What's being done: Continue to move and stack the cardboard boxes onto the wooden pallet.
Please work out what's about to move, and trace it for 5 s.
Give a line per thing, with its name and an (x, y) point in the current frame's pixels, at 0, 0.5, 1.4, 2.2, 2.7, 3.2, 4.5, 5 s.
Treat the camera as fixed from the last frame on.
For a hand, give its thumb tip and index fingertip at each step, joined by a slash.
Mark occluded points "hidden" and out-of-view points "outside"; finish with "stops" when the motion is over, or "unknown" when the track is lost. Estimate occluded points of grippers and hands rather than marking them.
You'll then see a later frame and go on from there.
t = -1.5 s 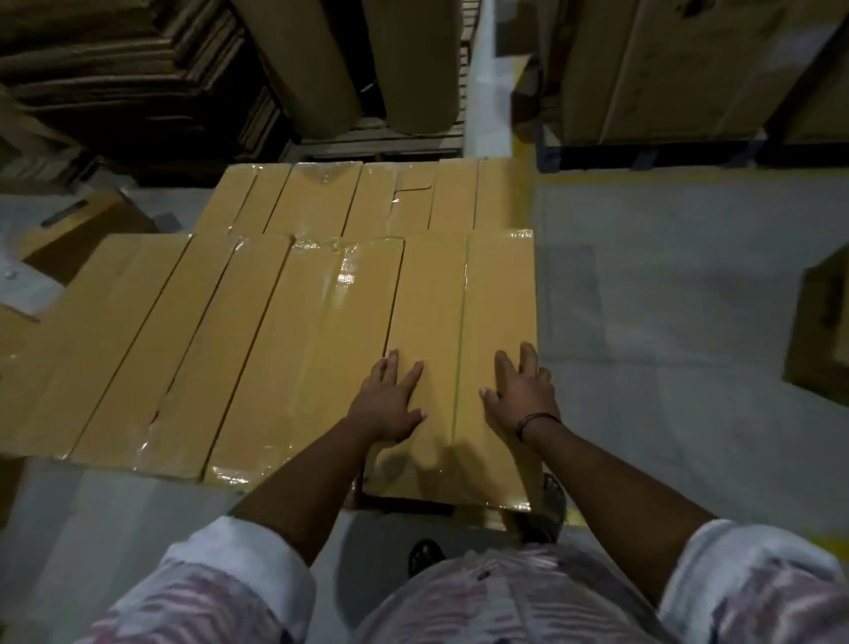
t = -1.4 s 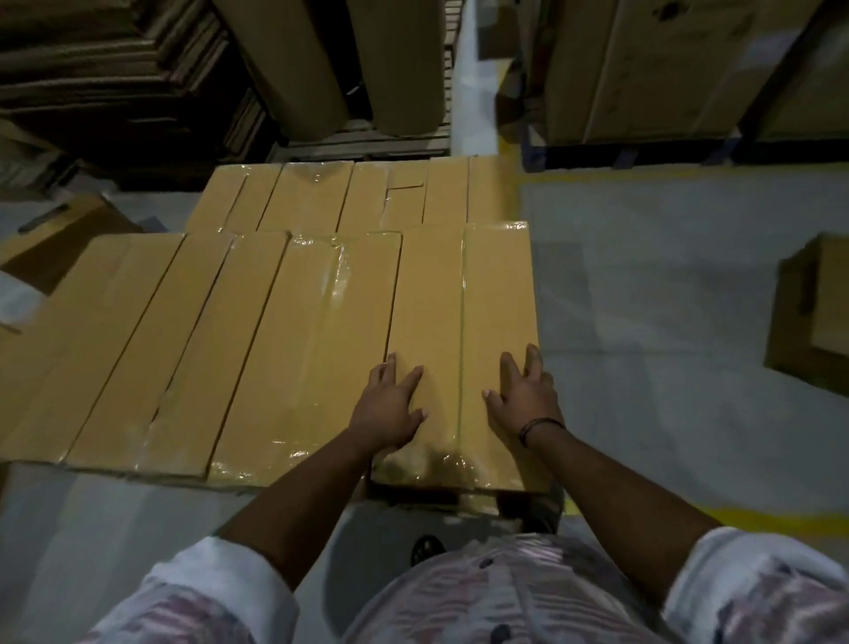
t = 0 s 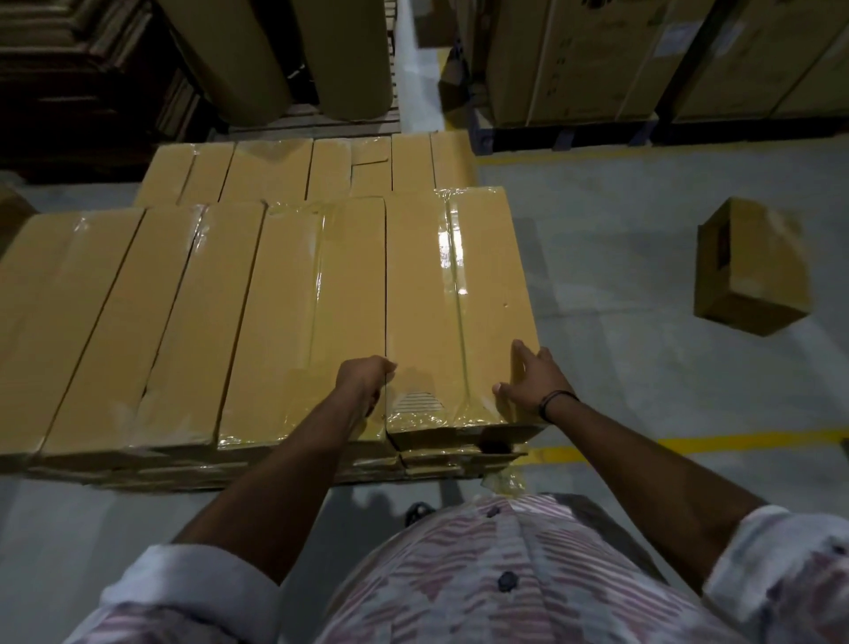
brown carton with yellowish tape: (460, 313) (461, 315) (452, 311) (456, 311) (457, 313) (458, 314) (456, 312) (462, 294)
left hand: (393, 366)/(393, 373) (392, 374)/(391, 374) (426, 351)/(397, 309) (400, 346)/(393, 330) (383, 342)/(385, 335) (409, 375)/(396, 341) (432, 383)/(401, 339) (558, 325)/(540, 297)
right hand: (493, 388)/(515, 345) (500, 390)/(515, 353) (500, 302)/(527, 303) (501, 344)/(527, 318) (503, 363)/(524, 323) (515, 353)/(542, 323) (483, 383)/(492, 343) (578, 327)/(600, 295)

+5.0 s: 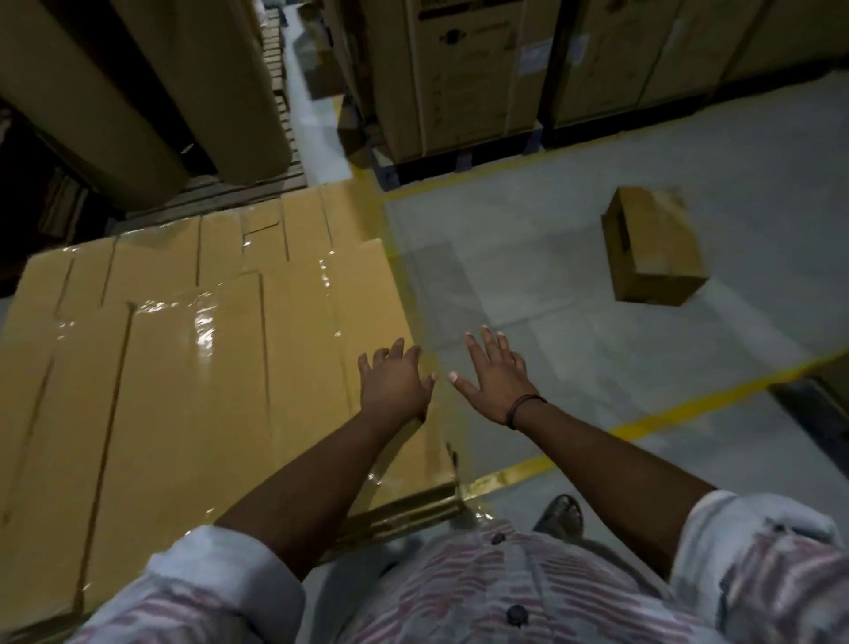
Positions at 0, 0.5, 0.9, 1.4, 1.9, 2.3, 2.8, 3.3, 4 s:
brown carton with clear tape and pale patches: (653, 244) (653, 244) (653, 244) (653, 244) (653, 244) (645, 244) (642, 247) (598, 172) (446, 118)
left hand: (434, 376)/(415, 348) (611, 298)/(586, 286) (664, 261)/(641, 255) (680, 178)/(663, 178) (673, 174)/(657, 179) (664, 215)/(643, 220) (657, 207)/(637, 208) (623, 104)/(599, 102) (466, 43)/(437, 49)
right hand: (453, 373)/(471, 332) (658, 300)/(681, 274) (716, 274)/(740, 258) (725, 182)/(748, 173) (713, 188)/(726, 186) (679, 220)/(692, 217) (672, 206)/(682, 197) (638, 99)/(634, 93) (468, 39)/(454, 38)

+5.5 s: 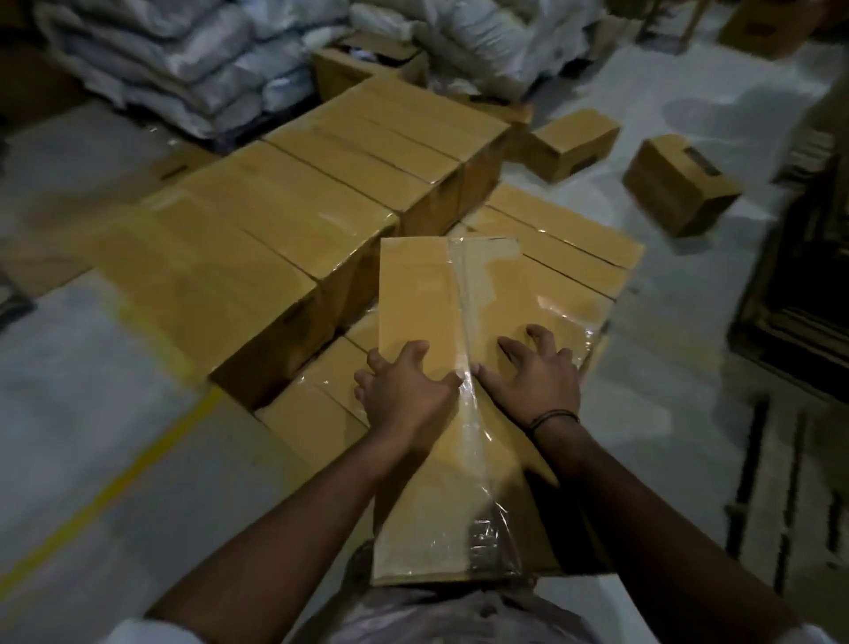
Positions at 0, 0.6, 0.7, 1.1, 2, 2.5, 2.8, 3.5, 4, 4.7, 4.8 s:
brown carton with clear tape and pale patches: (467, 396) (480, 448) (479, 467) (466, 488) (428, 419) (413, 414) (411, 413) (415, 430) (434, 452) (450, 437) (449, 437)
left hand: (464, 369)/(425, 346) (440, 428)/(388, 430) (435, 443)/(384, 445) (433, 464)/(366, 463) (413, 450)/(346, 428) (406, 455)/(341, 433) (403, 453)/(339, 432) (453, 515)/(401, 489) (509, 573)/(431, 522) (483, 575)/(425, 523) (482, 576)/(425, 523)
right hand: (475, 365)/(502, 342) (449, 414)/(448, 374) (446, 428)/(444, 385) (431, 453)/(428, 395) (419, 424)/(403, 372) (410, 417)/(394, 372) (411, 420)/(395, 375) (473, 473)/(446, 411) (539, 514)/(495, 433) (538, 483)/(494, 432) (539, 483)/(494, 432)

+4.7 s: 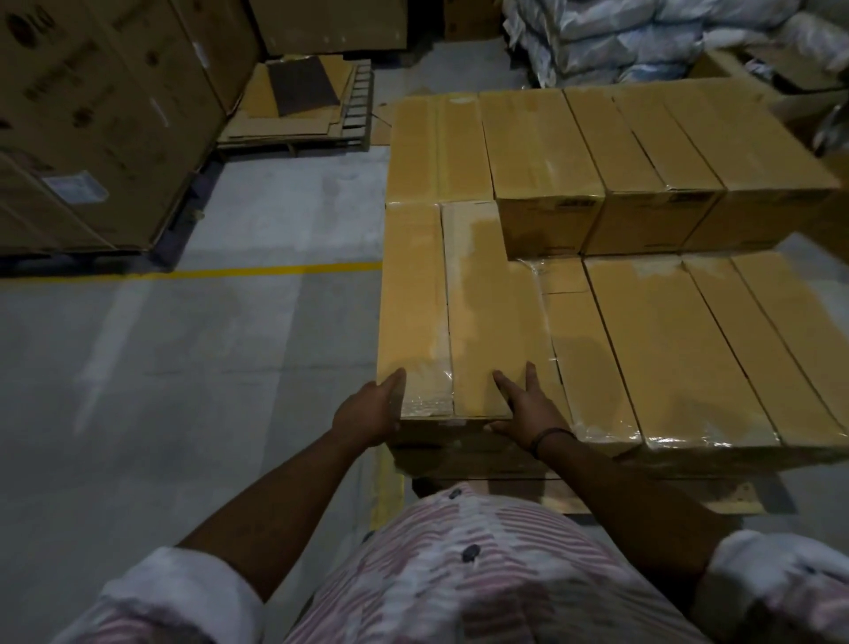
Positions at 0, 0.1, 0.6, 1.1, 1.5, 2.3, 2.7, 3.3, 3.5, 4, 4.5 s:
left hand: (399, 426)/(399, 365) (398, 426)/(399, 365) (395, 418)/(395, 368) (391, 420)/(394, 363) (392, 420)/(395, 364) (394, 410)/(394, 362) (395, 406)/(395, 366) (417, 409)/(397, 361) (419, 407)/(400, 357) (415, 407)/(404, 365) (544, 404)/(540, 358)
right hand: (491, 428)/(496, 368) (491, 428)/(496, 368) (480, 428)/(489, 367) (481, 424)/(489, 364) (483, 424)/(491, 366) (488, 418)/(492, 365) (487, 421)/(495, 372) (473, 401)/(505, 364) (479, 400)/(509, 364) (469, 404)/(495, 372) (566, 408)/(598, 375)

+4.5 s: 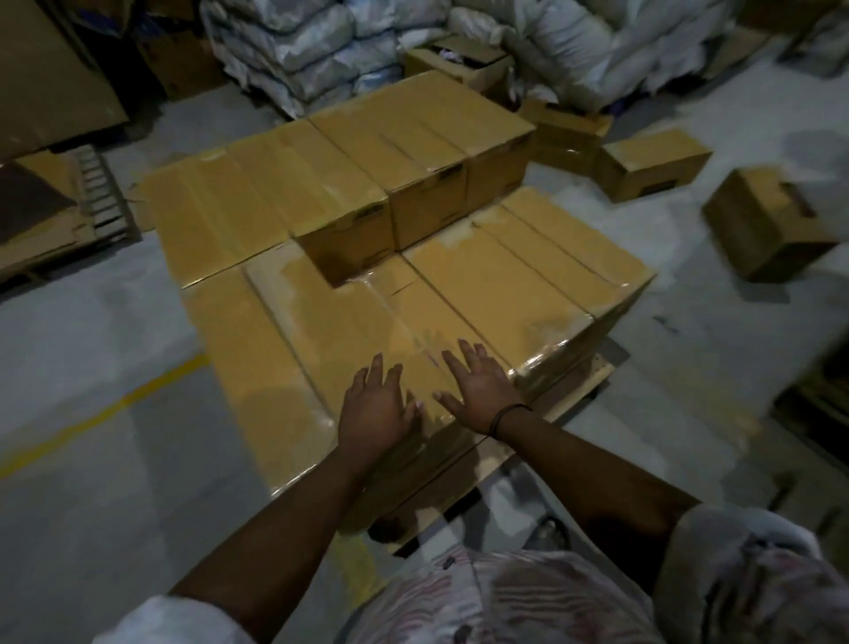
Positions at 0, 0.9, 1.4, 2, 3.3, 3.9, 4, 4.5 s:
brown carton with black Crompton label: (769, 223) (769, 223) (769, 223) (769, 223) (769, 223) (749, 220) (744, 214) (722, 229)
left hand: (420, 399)/(397, 362) (718, 287)/(698, 262) (735, 207)/(719, 191) (817, 147)/(796, 138) (817, 142)/(794, 146) (795, 188)/(757, 194) (789, 184)/(743, 195) (740, 192)/(710, 203)
right hand: (439, 391)/(448, 348) (756, 287)/(778, 276) (786, 206)/(810, 199) outside (844, 140)/outside (783, 196)/(795, 203) (795, 182)/(789, 194) (760, 197)/(764, 213)

